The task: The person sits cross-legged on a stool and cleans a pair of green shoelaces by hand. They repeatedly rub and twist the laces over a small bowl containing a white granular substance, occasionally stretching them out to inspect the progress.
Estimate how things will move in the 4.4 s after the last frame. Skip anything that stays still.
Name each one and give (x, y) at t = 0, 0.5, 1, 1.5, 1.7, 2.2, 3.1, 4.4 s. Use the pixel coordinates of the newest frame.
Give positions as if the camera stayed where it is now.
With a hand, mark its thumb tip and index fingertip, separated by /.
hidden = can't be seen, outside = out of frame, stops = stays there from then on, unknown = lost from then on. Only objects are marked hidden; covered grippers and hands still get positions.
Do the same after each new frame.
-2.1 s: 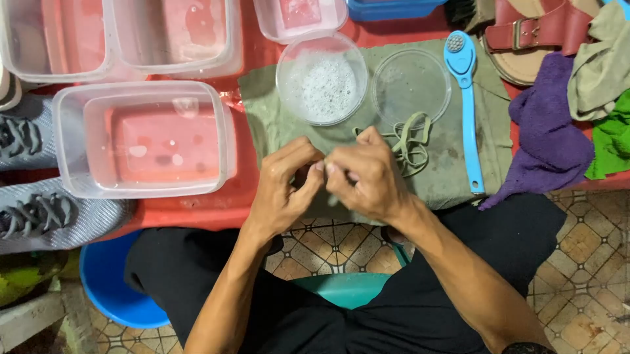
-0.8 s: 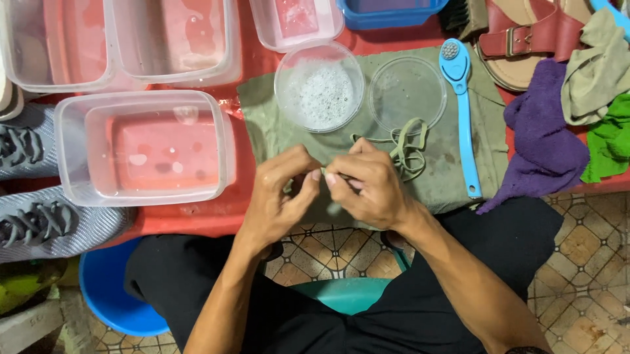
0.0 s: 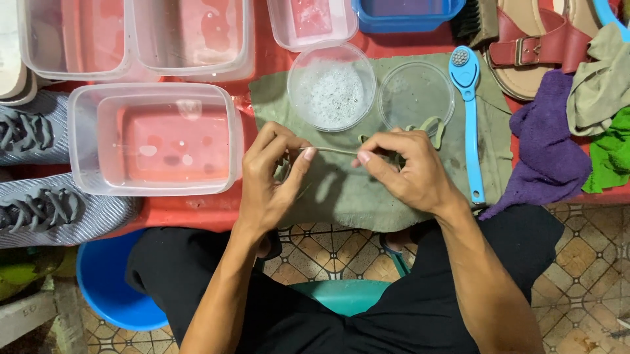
green shoelace: (340, 151) (354, 157) (351, 167) (346, 168) (341, 169) (339, 158) (335, 166) (414, 85)
left hand: (310, 147)/(312, 150) (332, 164)/(333, 131) (339, 171)/(338, 173) (338, 169)/(341, 159) (338, 168)/(340, 162) (306, 156)/(315, 157) (331, 164)/(331, 160) (321, 165)/(319, 146)
right hand: (357, 150)/(358, 164) (361, 160)/(361, 175) (355, 165)/(357, 171) (351, 161)/(345, 164) (345, 165)/(344, 166) (346, 159)/(351, 159) (338, 160)/(337, 164) outside

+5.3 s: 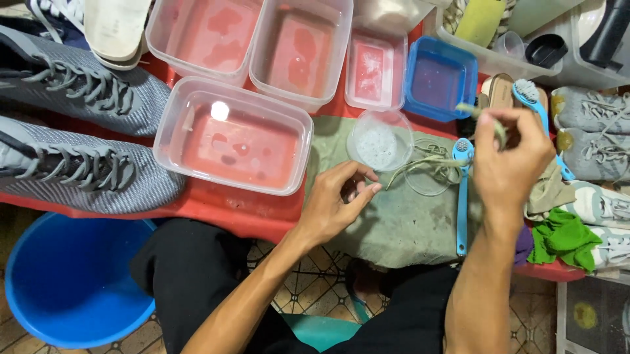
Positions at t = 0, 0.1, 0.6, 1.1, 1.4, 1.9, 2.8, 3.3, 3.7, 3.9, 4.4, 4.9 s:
green shoelace: (438, 160) (429, 165) (417, 170) (427, 168) (423, 168) (417, 168) (415, 169) (415, 170) (412, 171) (412, 170) (413, 171) (418, 170)
left hand: (380, 186)/(375, 184) (385, 192)/(380, 182) (393, 200)/(395, 193) (386, 200)/(385, 197) (382, 196)/(384, 204) (376, 195)/(373, 209) (373, 190)/(371, 207) (366, 189)/(363, 203) (370, 193)/(367, 206) (370, 193)/(369, 206) stops
right hand: (490, 115)/(487, 116) (458, 149)/(456, 145) (407, 194)/(404, 191) (391, 200)/(386, 193) (396, 189)/(391, 194) (384, 193)/(380, 197) (375, 192)/(368, 198) (376, 193)/(366, 202) (380, 190)/(374, 196) (379, 190)/(377, 196) (378, 190)/(368, 197) (390, 188)/(379, 195)

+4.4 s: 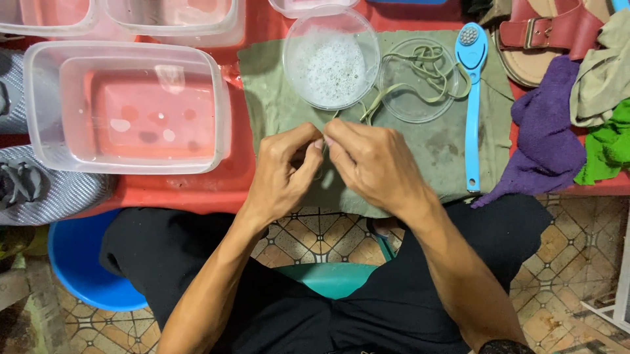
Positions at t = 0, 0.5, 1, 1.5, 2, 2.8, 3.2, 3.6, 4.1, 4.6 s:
right hand: (328, 137)/(324, 146) (333, 135)/(325, 146) (331, 140)/(334, 156) (330, 141)/(325, 157) (329, 139)/(325, 149) (333, 141)/(329, 147) (334, 139)/(334, 152) (332, 138)/(327, 148) (331, 138)/(332, 151) (328, 147)/(329, 160)

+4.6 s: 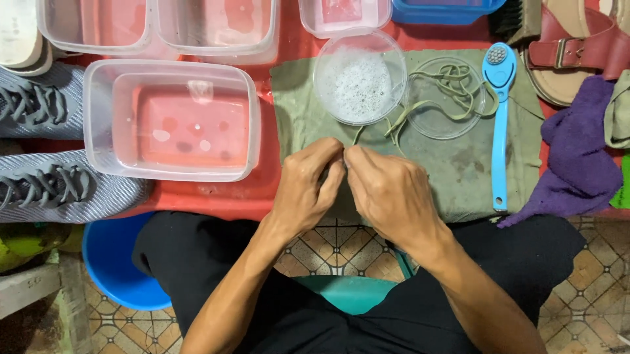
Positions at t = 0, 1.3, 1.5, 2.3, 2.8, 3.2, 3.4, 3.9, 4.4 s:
right hand: (352, 160)/(352, 173) (362, 148)/(360, 162) (362, 150)/(364, 165) (352, 156)/(348, 166) (346, 157)/(338, 157) (345, 159)/(336, 160) (348, 157)/(340, 156) (347, 160)/(337, 160) (352, 157)/(340, 157)

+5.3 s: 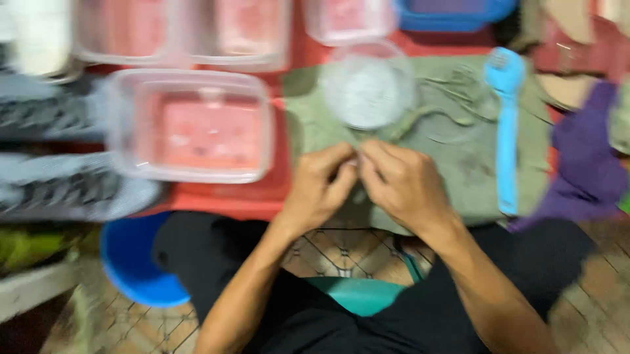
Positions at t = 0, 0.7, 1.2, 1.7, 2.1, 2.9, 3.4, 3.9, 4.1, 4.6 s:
left hand: (354, 163)/(356, 170) (347, 167)/(352, 173) (344, 160)/(347, 172) (349, 164)/(353, 173) (346, 166)/(344, 172) (339, 166)/(333, 173) (347, 159)/(351, 171) (351, 161)/(352, 171) (355, 155)/(351, 170) (342, 162)/(352, 157)
right hand: (365, 156)/(366, 161) (377, 153)/(375, 156) (368, 159)/(368, 161) (370, 161)/(370, 163) (370, 161)/(370, 165) (363, 164)/(359, 163) (355, 166)/(363, 174) (362, 156)/(364, 178) (366, 157)/(370, 175) (389, 140)/(391, 162)

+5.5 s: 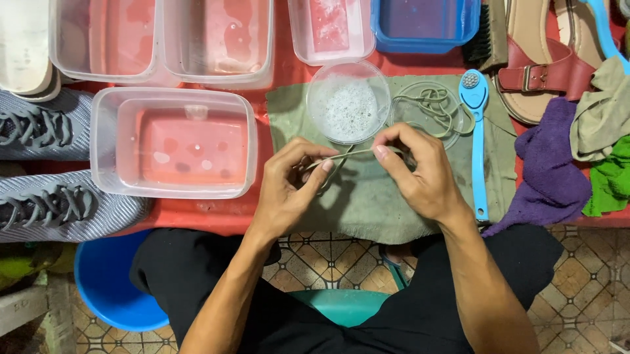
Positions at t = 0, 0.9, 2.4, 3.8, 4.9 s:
green shoelace: (366, 150) (391, 132) (386, 133) (389, 132) (392, 134)
left hand: (331, 162)/(337, 154) (343, 171)/(345, 182) (337, 184)/(334, 175) (335, 179)/(339, 195) (337, 179)/(343, 193)
right hand: (377, 145)/(373, 148) (349, 170)/(348, 176) (353, 170)/(356, 165) (342, 178)/(353, 190) (343, 180)/(337, 191)

